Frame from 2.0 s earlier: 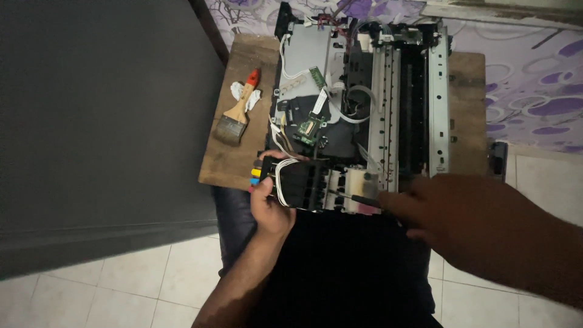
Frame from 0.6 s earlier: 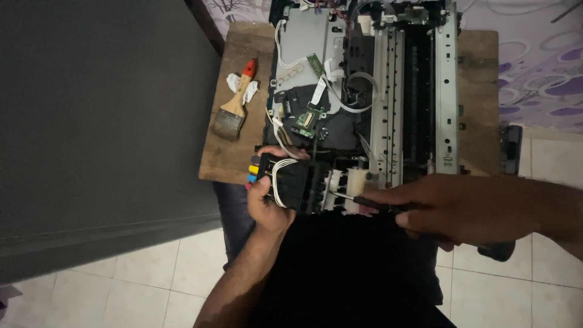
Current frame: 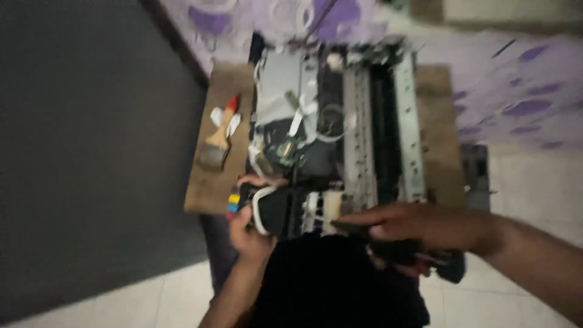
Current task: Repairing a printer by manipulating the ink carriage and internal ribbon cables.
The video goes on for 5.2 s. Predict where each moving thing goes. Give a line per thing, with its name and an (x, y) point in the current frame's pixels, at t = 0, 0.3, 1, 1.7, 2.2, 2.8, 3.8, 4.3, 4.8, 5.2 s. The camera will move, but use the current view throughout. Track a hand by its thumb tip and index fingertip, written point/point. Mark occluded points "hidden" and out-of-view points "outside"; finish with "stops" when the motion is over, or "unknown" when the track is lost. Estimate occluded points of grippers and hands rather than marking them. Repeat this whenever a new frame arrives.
black ink tank assembly with coloured caps: (282, 210) (288, 210) (291, 215) (292, 195) (282, 194) (275, 181) (276, 178) (281, 170) stops
bunch of black and red screwdrivers: (387, 244) (379, 232) (372, 233) (468, 177) (448, 173) stops
left hand: (248, 212)/(260, 186) (254, 210)/(268, 185) (258, 213)/(272, 189) (247, 190)/(260, 174) (247, 180)/(253, 167) (220, 157)/(242, 144) (237, 150)/(258, 145) (248, 135)/(247, 162) (248, 138)/(253, 161) (256, 144)/(270, 137)
right hand: (371, 231)/(336, 220) (374, 259)/(341, 222) (367, 236)/(347, 232) (461, 175)/(457, 160) (435, 175)/(446, 155) (324, 245)/(371, 178) (295, 216)/(320, 153) (296, 224)/(314, 149) (296, 211)/(316, 150) (297, 219)/(317, 151)

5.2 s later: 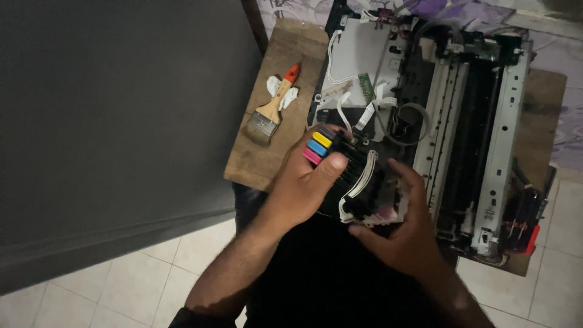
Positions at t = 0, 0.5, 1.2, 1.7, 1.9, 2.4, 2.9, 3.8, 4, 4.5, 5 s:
black ink tank assembly with coloured caps: (353, 178) (352, 176) (345, 173) (351, 172) (357, 176) (355, 176) (358, 180) (347, 181) (353, 186) (353, 218) (346, 222)
left hand: (343, 155)/(349, 139) (329, 153)/(338, 130) (317, 149)/(333, 133) (349, 157)/(351, 141) (358, 162)/(358, 146) (331, 134)/(336, 147) (338, 137)/(344, 143) (328, 145)/(334, 147) (342, 159)/(344, 148) (355, 222)/(357, 191) (346, 268)/(342, 204)
right hand: (352, 230)/(394, 162) (358, 216)/(426, 156) (351, 214)/(409, 150) (348, 220)/(400, 142) (349, 222)/(400, 143) (357, 219)/(411, 142) (352, 226)/(413, 141) (389, 248)/(434, 169) (381, 247)/(432, 168) (395, 252)/(422, 196) (352, 243)/(365, 196)

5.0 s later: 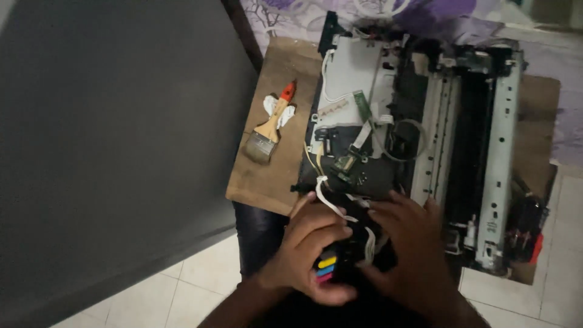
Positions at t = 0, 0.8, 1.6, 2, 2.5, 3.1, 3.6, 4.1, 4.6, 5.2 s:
black ink tank assembly with coloured caps: (351, 246) (348, 235) (339, 224) (336, 216) (335, 222) (328, 226) (326, 223) (323, 218) stops
left hand: (354, 298)/(347, 231) (341, 183)/(343, 185) (310, 179)/(313, 179) (319, 208)/(319, 223) (319, 206)/(308, 229) (308, 215)/(308, 226) (305, 214)/(305, 221) (306, 207)/(314, 207) (314, 211)/(319, 207) (312, 215)/(317, 207)
right hand: (358, 263)/(369, 216) (361, 260)/(367, 208) (355, 257)/(384, 179) (354, 251)/(382, 175) (351, 250)/(378, 181) (342, 254)/(358, 188) (347, 251)/(348, 197) (348, 247)/(348, 199) (346, 246)/(346, 202) (374, 260)/(379, 210)

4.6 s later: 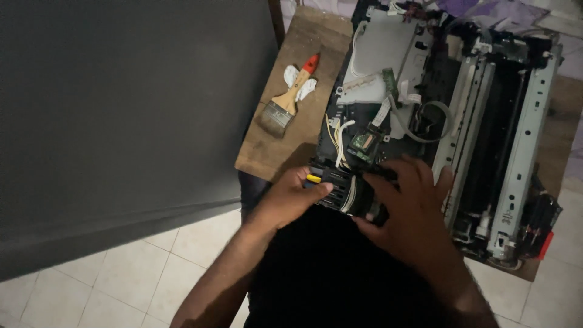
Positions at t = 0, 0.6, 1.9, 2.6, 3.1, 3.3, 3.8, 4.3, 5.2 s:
green circuit board on black plastic mount: (363, 135) (363, 135) (363, 135) (367, 118) (371, 119) (370, 121) (368, 130) (377, 130) (379, 123)
left hand: (331, 184)/(335, 182) (328, 189)/(332, 183) (331, 160)/(317, 142) (344, 148)/(339, 144) (343, 150)/(337, 146) (345, 149)/(343, 146) (340, 157)/(332, 154) (318, 167)/(295, 141) (314, 209)/(312, 151)
right hand: (359, 223)/(366, 178) (386, 239)/(398, 190) (415, 207)/(423, 151) (360, 143)/(356, 92) (372, 110)/(359, 91) (373, 108)/(355, 89) (366, 114)/(362, 108) (347, 81)/(355, 77) (356, 229)/(369, 185)

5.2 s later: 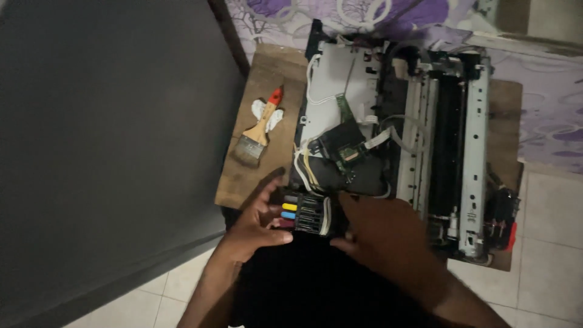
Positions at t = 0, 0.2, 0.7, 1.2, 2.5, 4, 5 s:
black ink tank assembly with coloured caps: (312, 215) (313, 214) (322, 208) (347, 208) (341, 201) stops
left hand: (291, 235)/(284, 178) (294, 235)/(260, 163) (316, 238)/(289, 170) (348, 224)/(335, 183) (328, 188)/(327, 164) (328, 189)/(331, 170) (326, 191)/(330, 172)
right hand: (335, 248)/(341, 204) (332, 245)/(342, 208) (338, 246)/(345, 196) (375, 239)/(379, 170) (409, 232)/(389, 222) (360, 247)/(366, 233) (355, 244)/(366, 237)

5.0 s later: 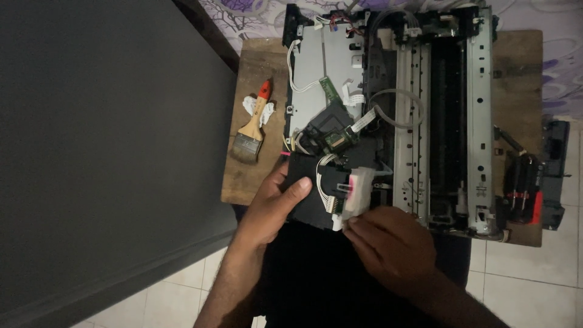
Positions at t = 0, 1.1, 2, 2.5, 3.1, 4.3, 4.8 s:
black ink tank assembly with coloured caps: (326, 190) (324, 189) (318, 186) (322, 188) (324, 190) (312, 189) (308, 191)
left hand: (307, 181)/(316, 160) (306, 182)/(312, 161) (300, 180)/(304, 161) (302, 180)/(310, 162) (305, 182)/(311, 161) (297, 182)/(296, 162) (288, 190)/(294, 163)
right hand: (345, 231)/(353, 223) (346, 246)/(348, 227) (345, 301)/(343, 235) (361, 225)/(363, 214) (361, 231)/(360, 219) (342, 240)/(338, 233) (338, 233)/(339, 228)

